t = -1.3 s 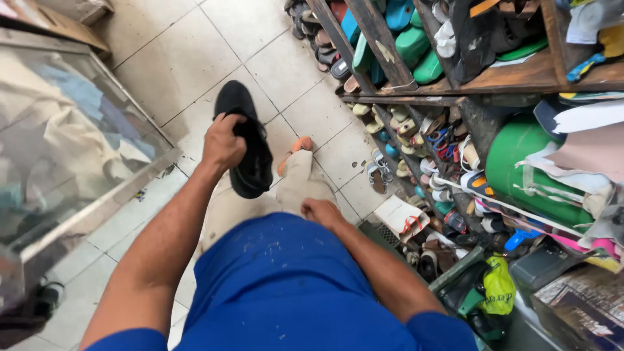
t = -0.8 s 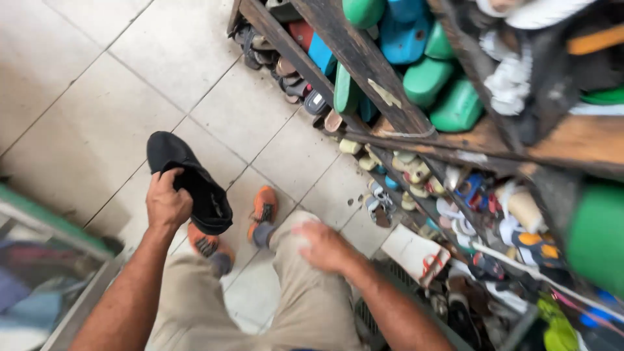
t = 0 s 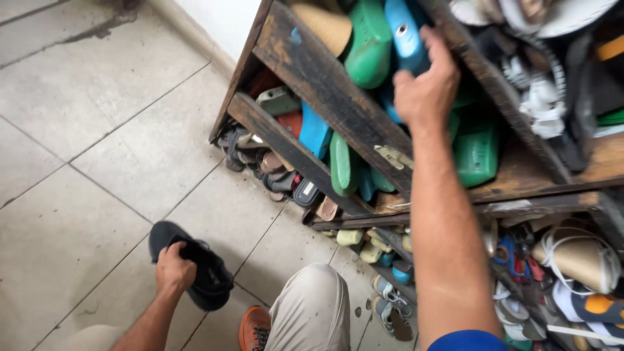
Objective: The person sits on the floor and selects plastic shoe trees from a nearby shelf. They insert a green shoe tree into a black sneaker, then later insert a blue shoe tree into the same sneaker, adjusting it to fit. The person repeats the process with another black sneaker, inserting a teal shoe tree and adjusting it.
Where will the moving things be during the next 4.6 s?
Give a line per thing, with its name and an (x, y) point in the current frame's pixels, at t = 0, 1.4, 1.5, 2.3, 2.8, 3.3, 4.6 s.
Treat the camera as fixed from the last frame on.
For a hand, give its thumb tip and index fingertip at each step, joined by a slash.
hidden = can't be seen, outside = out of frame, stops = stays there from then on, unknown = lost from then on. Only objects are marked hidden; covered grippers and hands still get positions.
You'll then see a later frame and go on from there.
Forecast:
black sneaker: (192, 265) (176, 269) (175, 269) (169, 271) (172, 271) (174, 268) (194, 269)
left hand: (185, 263)/(183, 244) (169, 279)/(169, 262) (167, 282)/(168, 263) (166, 280)/(164, 264) (172, 278)/(161, 265) (180, 284)/(165, 270) (256, 290)/(260, 276)
right hand: (407, 73)/(425, 28) (340, 220)/(350, 214) (344, 214)/(359, 204) (322, 206)/(350, 186) (389, 227)/(408, 212) (324, 257)/(331, 237) outside/(358, 339)

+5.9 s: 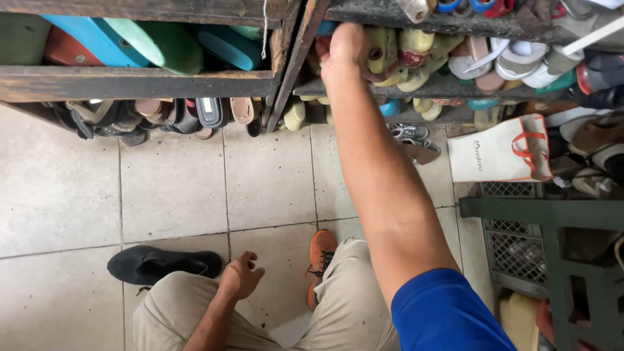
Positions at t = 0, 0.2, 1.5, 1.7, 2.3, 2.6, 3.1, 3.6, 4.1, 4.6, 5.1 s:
blue shoe tree: (328, 28) (335, 55) hidden hidden hidden hidden (335, 22) stops
blue shoe tree: hidden hidden hidden hidden hidden hidden (466, 57) (459, 79) (466, 47) (452, 36) (437, 26)
left hand: (262, 268)/(254, 258) (264, 273)/(255, 262) (267, 281)/(261, 267) (272, 295)/(270, 277) (264, 272)/(259, 259) (272, 278)/(267, 263) (267, 275)/(260, 266) (269, 271)/(261, 263) (266, 276)/(258, 267) (270, 269)/(266, 257) (273, 280)/(272, 260)
right hand: (346, 37)/(337, 29) (355, 50)/(343, 58) (333, 105)/(340, 96) (319, 131)/(322, 123) (341, 69)/(346, 58) (463, 36)/(473, 38) (460, 66)/(463, 77) (435, 114)/(459, 116) (468, 48)/(489, 46) (461, 54)/(472, 54) (266, 141)/(270, 140)

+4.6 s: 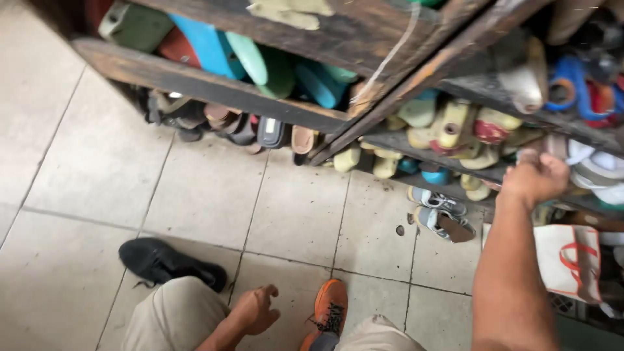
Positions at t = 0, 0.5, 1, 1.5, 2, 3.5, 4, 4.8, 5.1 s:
green shoe tree with tan toe patch: (341, 74) (341, 74) (341, 74) (341, 74) (341, 74) (341, 74) (341, 74) (329, 49) (322, 65)
light green shoe tree: (258, 63) (258, 63) (258, 63) (258, 63) (258, 63) hidden (273, 72) stops
blue shoe tree: (543, 138) (536, 124) stops
left hand: (277, 311)/(276, 296) (280, 325)/(282, 302) (283, 332)/(285, 310) (278, 330)/(281, 310) (278, 332)/(282, 317) (274, 336)/(277, 328) (268, 340)/(268, 329) (270, 338)/(275, 326) (271, 337)/(275, 324)
right hand: (530, 152)/(542, 155) (318, 181)/(323, 182) (266, 95)/(289, 74) (277, 115)/(303, 83) (270, 100)/(291, 65) unknown

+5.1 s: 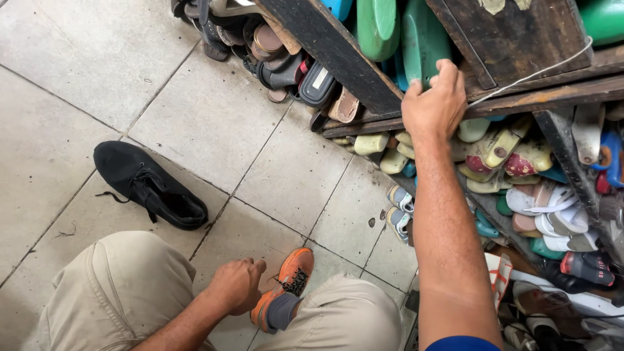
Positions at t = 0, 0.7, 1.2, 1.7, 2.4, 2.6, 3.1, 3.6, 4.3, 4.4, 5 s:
green shoe tree with tan toe patch: (425, 44) (434, 52) hidden hidden (423, 38) (431, 36) (396, 188) (279, 232) (254, 230) (254, 228) (254, 222)
light green shoe tree: (378, 27) (377, 13) (377, 32) (377, 53) (377, 53) (377, 53) (377, 53) hidden hidden hidden hidden
left hand: (251, 286)/(256, 275) (253, 285)/(257, 269) (260, 281)/(264, 278) (263, 287)/(265, 276) (255, 281)/(259, 273) (256, 279)/(258, 271) (237, 265)/(245, 248) (175, 202)/(179, 206) (191, 208)/(174, 213) (192, 205)/(175, 212) (158, 205)/(160, 209)
right hand: (419, 83)/(437, 66) (372, 23)/(398, 22) unknown

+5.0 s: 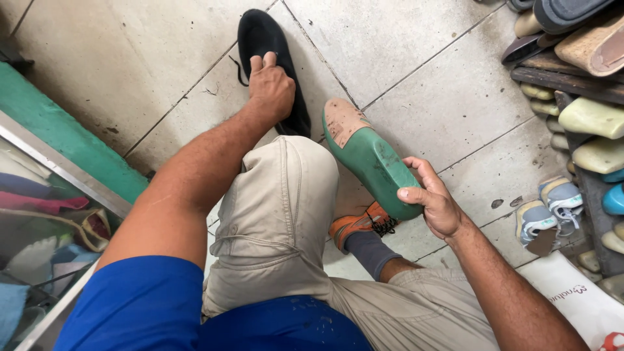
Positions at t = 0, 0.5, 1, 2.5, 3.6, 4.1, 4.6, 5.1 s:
black sneaker: (273, 70) (268, 70) (291, 37) (286, 82) (271, 83) (263, 90) (363, 81) (353, 166)
green shoe tree with tan toe patch: (371, 159) (363, 159) (352, 148) (384, 165) (322, 101) (320, 103) (472, 208) (407, 231)
left hand: (278, 92)/(278, 96) (275, 89)/(285, 78) (299, 78)/(311, 65) (270, 86)/(264, 95) (276, 91)/(295, 55) (219, 54)/(214, 43) (329, 21)/outside (339, 122)/(361, 116)
right hand: (403, 191)/(399, 164) (397, 199)/(393, 164) (385, 202)/(386, 159) (414, 212)/(419, 171) (336, 139)/(342, 104) (334, 115)/(342, 96) (492, 267)/(507, 247) (418, 254)/(419, 258)

